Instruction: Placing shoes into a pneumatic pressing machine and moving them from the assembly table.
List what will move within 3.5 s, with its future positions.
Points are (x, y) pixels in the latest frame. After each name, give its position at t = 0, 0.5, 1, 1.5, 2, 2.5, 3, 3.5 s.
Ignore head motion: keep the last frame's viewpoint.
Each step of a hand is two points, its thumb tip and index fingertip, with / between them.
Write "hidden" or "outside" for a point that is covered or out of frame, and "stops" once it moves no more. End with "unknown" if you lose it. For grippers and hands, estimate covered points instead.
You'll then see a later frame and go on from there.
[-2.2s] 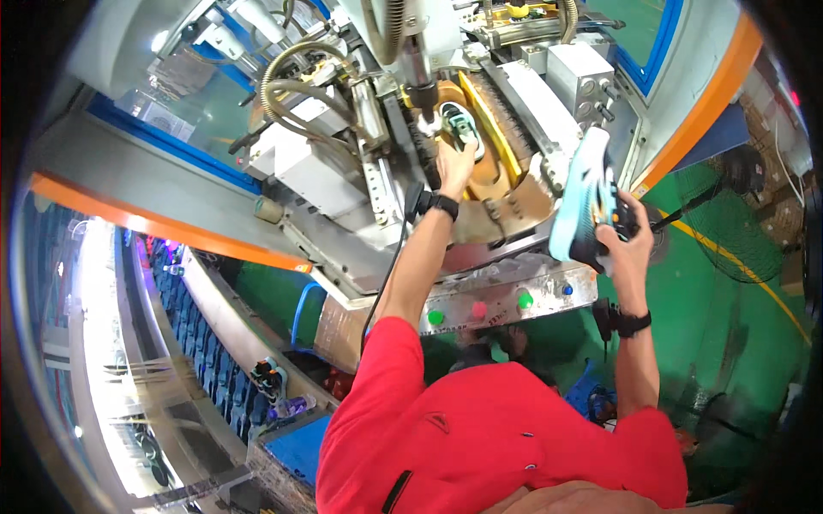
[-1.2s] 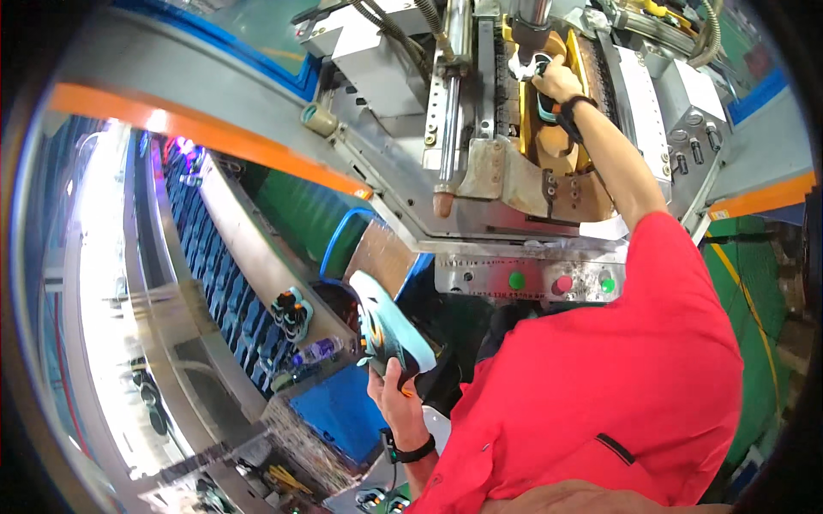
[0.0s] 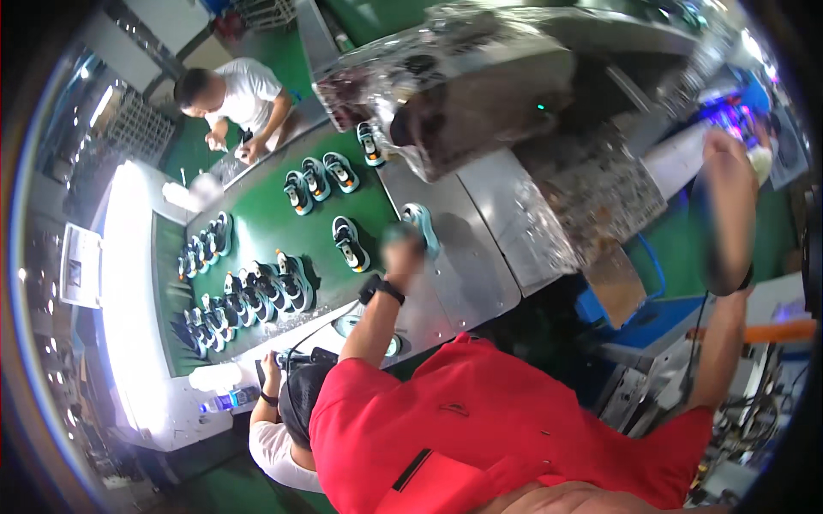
black and turquoise sneaker: (417, 231) (349, 154) (343, 160) (337, 167) stops
black and turquoise sneaker: hidden outside outside (792, 263) (660, 493) outside outside (661, 472)
black and turquoise sneaker: hidden hidden hidden hidden outside outside (680, 483) (710, 440)
left hand: (415, 236)/(412, 237) (362, 168)/(347, 172) (415, 232)/(425, 226) unknown
right hand: (711, 148)/(713, 137) outside outside unknown

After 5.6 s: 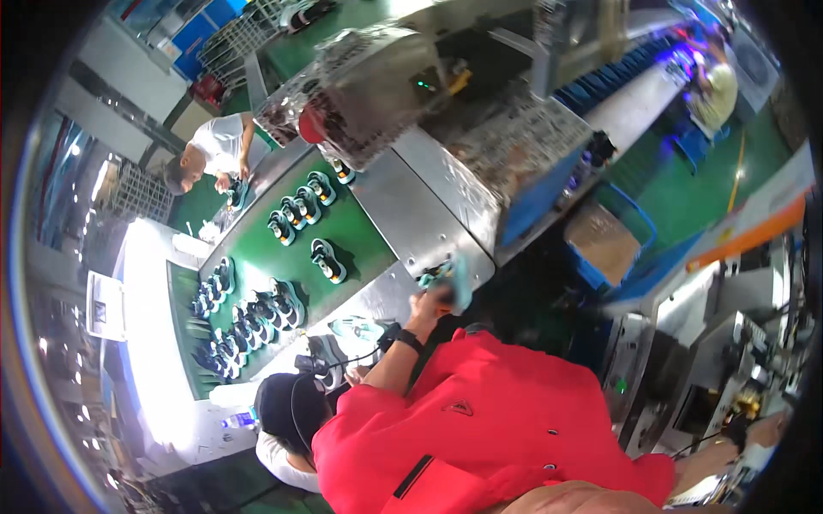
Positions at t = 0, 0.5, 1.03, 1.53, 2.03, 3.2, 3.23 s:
black and turquoise sneaker: (446, 281) (342, 241) (330, 247) (335, 217) hidden hidden hidden
black and turquoise sneaker: hidden hidden hidden outside (701, 331) (707, 439) (706, 435)
black and turquoise sneaker: hidden hidden hidden hidden (732, 456) (723, 409) (727, 403)
left hand: (447, 286)/(446, 287) (362, 256)/(346, 258) (355, 265)/(339, 266) (412, 212)/(413, 204) (697, 306)/(705, 321) (703, 393)/(702, 388) (701, 384)/(701, 378)

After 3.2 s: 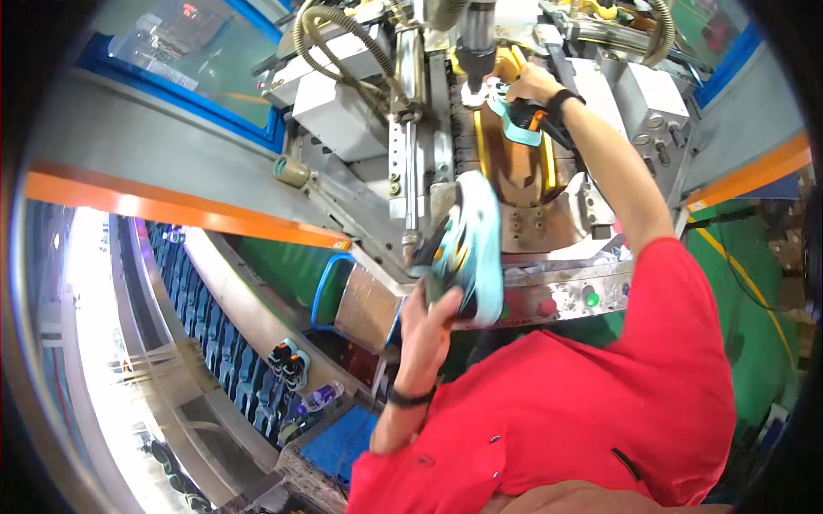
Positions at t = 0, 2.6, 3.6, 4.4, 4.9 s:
black and turquoise sneaker: (465, 251) outside stops
black and turquoise sneaker: hidden outside (605, 281) (668, 140) (503, 112)
black and turquoise sneaker: hidden hidden (658, 184) (512, 134) (376, 371)
left hand: (455, 290)/(448, 265) (441, 491)/(439, 487) (576, 299)/(542, 249) (507, 133)/(505, 131) (390, 396)/(382, 376)
right hand: (509, 95)/(523, 88) outside (622, 304)/(628, 257) (687, 147)/(690, 129) (495, 95)/(505, 83)

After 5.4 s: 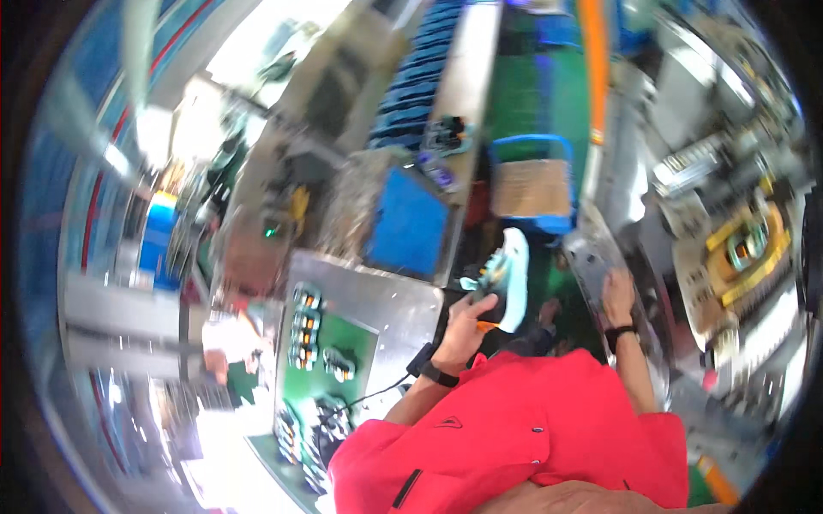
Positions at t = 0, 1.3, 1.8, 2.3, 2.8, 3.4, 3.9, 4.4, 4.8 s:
black and turquoise sneaker: hidden hidden hidden hidden (785, 378) (762, 252) (743, 243) (593, 219) (618, 267)
black and turquoise sneaker: (502, 280) (335, 333) (342, 353) hidden hidden hidden hidden hidden hidden
black and turquoise sneaker: hidden hidden (174, 188) (380, 252) (705, 370) (720, 451) (758, 269) (757, 242) (757, 242)
left hand: (491, 303)/(496, 294) (362, 344)/(353, 353) (359, 348)/(351, 356) (376, 238)/(438, 233) (683, 345)/(698, 305) (747, 273)/(745, 239) (672, 258)/(676, 245) (511, 231)/(515, 222) (525, 260)/(531, 252)

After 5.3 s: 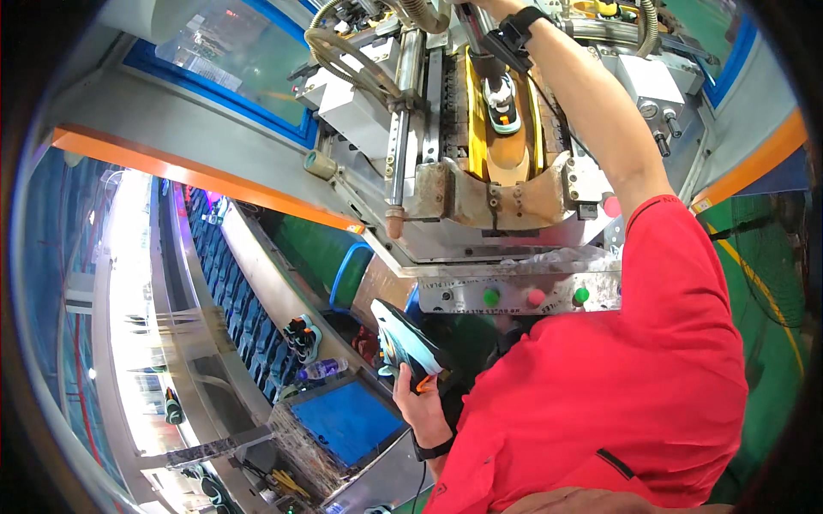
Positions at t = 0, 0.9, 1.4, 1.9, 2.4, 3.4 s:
black and turquoise sneaker: (408, 344) (425, 479) outside outside stops
black and turquoise sneaker: hidden hidden hidden (202, 466) outside (636, 191)
left hand: (403, 368)/(403, 355) (443, 456)/(446, 455) (406, 505)/(411, 505) (409, 486)/(411, 486) (311, 513)/(306, 483) (513, 127)/(482, 120)
right hand: outside (296, 160)/(281, 148) (182, 433)/(171, 428) (206, 463)/(195, 451) (247, 494)/(220, 509) (648, 217)/(662, 179)

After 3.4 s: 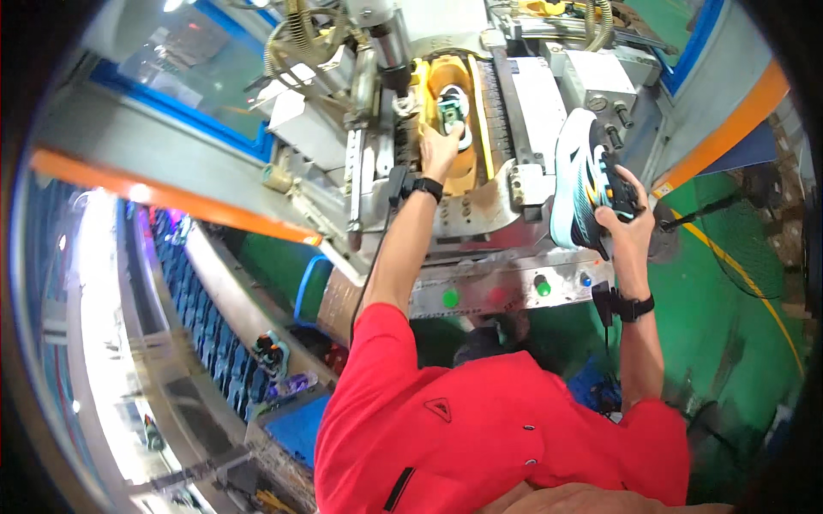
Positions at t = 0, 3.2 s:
black and turquoise sneaker: (453, 113) (424, 489)
left hand: (463, 129)/(432, 124) (426, 487)/(429, 486)
right hand: (603, 207)/(616, 169) outside

